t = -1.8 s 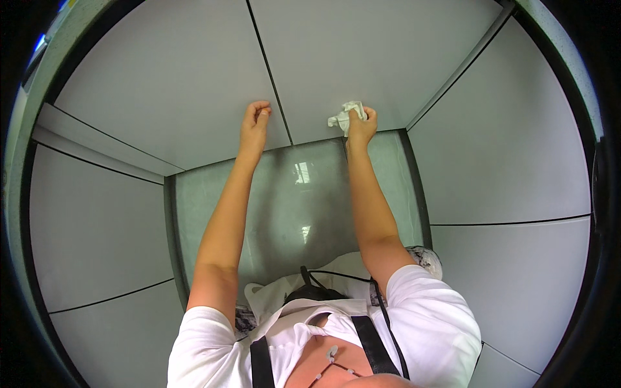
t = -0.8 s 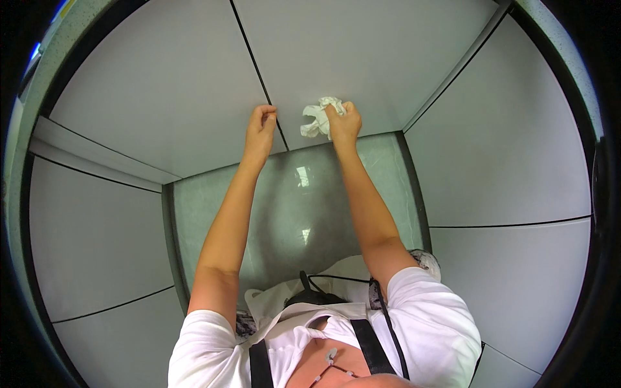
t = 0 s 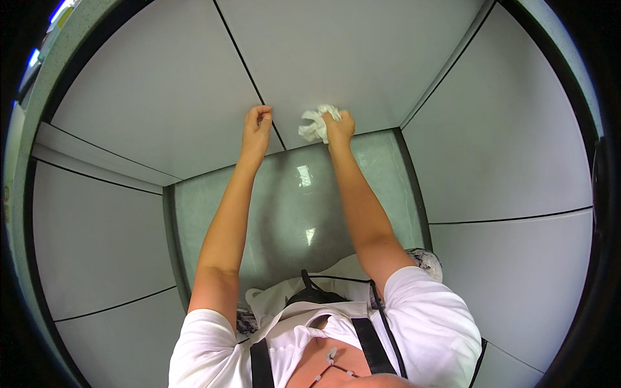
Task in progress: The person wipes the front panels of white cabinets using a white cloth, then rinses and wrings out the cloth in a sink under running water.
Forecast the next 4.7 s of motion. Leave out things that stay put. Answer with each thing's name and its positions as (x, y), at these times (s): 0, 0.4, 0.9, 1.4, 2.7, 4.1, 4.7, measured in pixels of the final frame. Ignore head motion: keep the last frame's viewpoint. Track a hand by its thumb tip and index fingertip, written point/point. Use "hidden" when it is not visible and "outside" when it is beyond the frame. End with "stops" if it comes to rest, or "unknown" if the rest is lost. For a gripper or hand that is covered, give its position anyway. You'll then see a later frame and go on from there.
white cloth: (317, 122) (359, 66) (329, 135) (344, 103) (338, 76) (409, 98) (385, 125)
left hand: (268, 115)/(270, 110) (268, 115)/(271, 111) (262, 117)/(268, 115) (278, 112)/(284, 110) (288, 106)/(290, 106) (294, 124)/(294, 121) (294, 186)/(293, 183)
right hand: (326, 113)/(333, 117) (356, 71)/(364, 61) (334, 135)/(334, 131) (341, 109)/(348, 102) (324, 102)/(324, 74) (388, 100)/(408, 94) (380, 121)/(388, 123)

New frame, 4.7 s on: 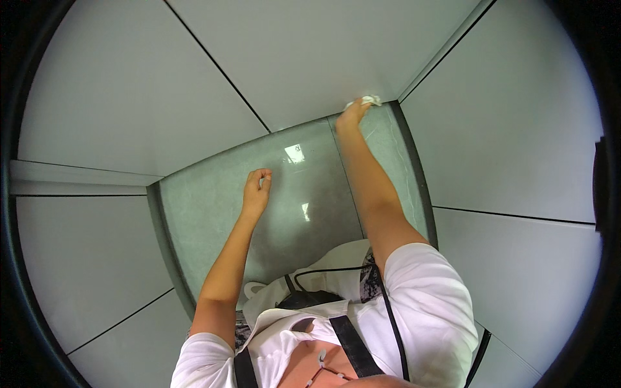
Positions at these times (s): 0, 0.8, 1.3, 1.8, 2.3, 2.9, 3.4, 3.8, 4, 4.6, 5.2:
white cloth: (366, 102) (314, 104) (340, 105) (323, 92) (359, 91) (333, 90) (366, 82) (384, 81) (367, 80) (359, 81) (361, 85)
left hand: (269, 175)/(268, 172) (258, 161)/(260, 159) (259, 109)/(261, 108) (249, 105)/(252, 102) stops
right hand: (359, 98)/(370, 99) (323, 97)/(327, 97) (345, 100)/(352, 100) (332, 87)/(338, 88) (365, 88)/(369, 87) (338, 87)/(342, 84) (372, 80)/(377, 78) (393, 77)/(397, 76) (378, 76)/(382, 74) (370, 76)/(374, 74) (379, 79)/(383, 79)

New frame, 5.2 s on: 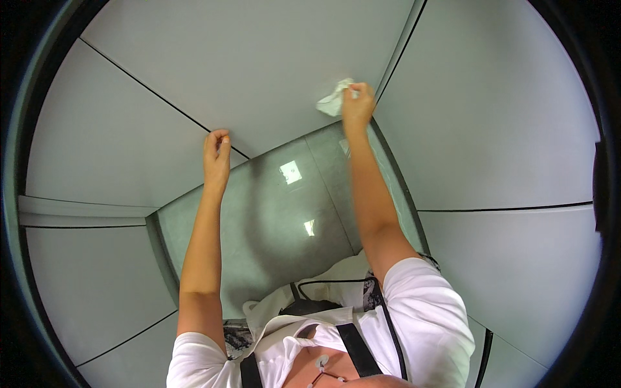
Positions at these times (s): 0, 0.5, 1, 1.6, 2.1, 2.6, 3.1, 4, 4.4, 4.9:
white cloth: (335, 98) (344, 101) (325, 79) (326, 78) (334, 105) (283, 143) (305, 135) (332, 121) (339, 120) (329, 123)
left hand: (227, 138)/(227, 133) (227, 137)/(228, 133) (229, 138)/(229, 133) (235, 141)/(233, 131) (227, 157)/(223, 145) (240, 181)/(238, 171) (239, 146)/(241, 141) stops
right hand: (353, 89)/(357, 89) (354, 94)/(357, 93) (327, 82)/(331, 78) (323, 80)/(327, 76) (340, 102)/(343, 96) (291, 136)/(296, 131) (313, 126)/(319, 123) (339, 117)/(343, 114) (344, 116)/(347, 113) (338, 117)/(341, 114)

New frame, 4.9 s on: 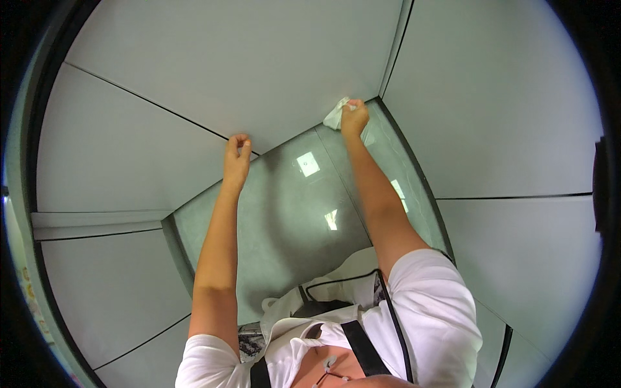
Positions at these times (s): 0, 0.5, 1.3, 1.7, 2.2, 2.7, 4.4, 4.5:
white cloth: (337, 113) (331, 117) (328, 111) (311, 100) (319, 105) (311, 107) (316, 89) (317, 91)
right hand: (345, 107)/(348, 103) (339, 110)/(344, 109) (334, 103)/(340, 100) (320, 90)/(328, 87) (332, 96)/(337, 95) (322, 97)/(328, 96) (326, 78)/(334, 76) (329, 82)/(337, 80)

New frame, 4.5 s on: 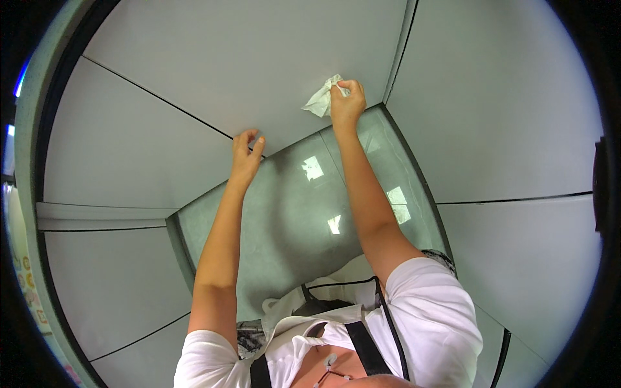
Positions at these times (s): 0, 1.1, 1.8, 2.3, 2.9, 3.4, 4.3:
white cloth: (323, 96) (338, 96) (348, 100) (352, 91) (351, 98) (362, 58) (331, 61)
right hand: (335, 88)/(342, 86) (349, 88)/(354, 85) (356, 90)/(361, 88) (361, 78)/(366, 77) (359, 88)/(365, 86) (373, 48)/(379, 48) (334, 56)/(342, 49)

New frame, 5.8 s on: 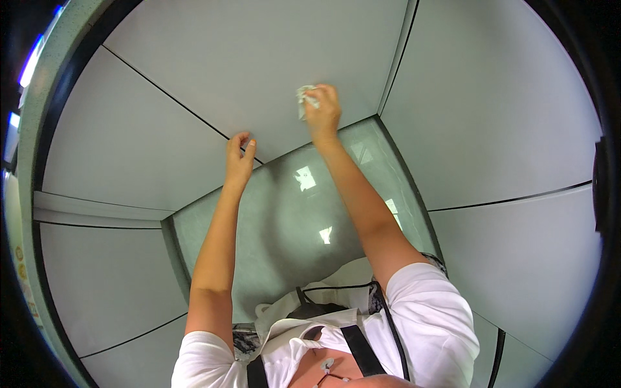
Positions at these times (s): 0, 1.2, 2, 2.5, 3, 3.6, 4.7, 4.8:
white cloth: (307, 100) (309, 81) (330, 64) (247, 118) (353, 89) (283, 114) (254, 158) (253, 150)
left hand: (253, 143)/(249, 136) (233, 154)/(228, 137) (232, 155)/(226, 138) (222, 165)/(218, 149) (231, 165)/(228, 151) (232, 168)/(229, 154) (249, 208)/(249, 198) (244, 200)/(244, 191)
right hand: (309, 99)/(311, 93) (305, 77)/(308, 71) (330, 60)/(335, 53) (246, 126)/(238, 124) (356, 85)/(365, 80) (285, 115)/(281, 107) (260, 148)/(254, 148) (259, 142)/(253, 142)

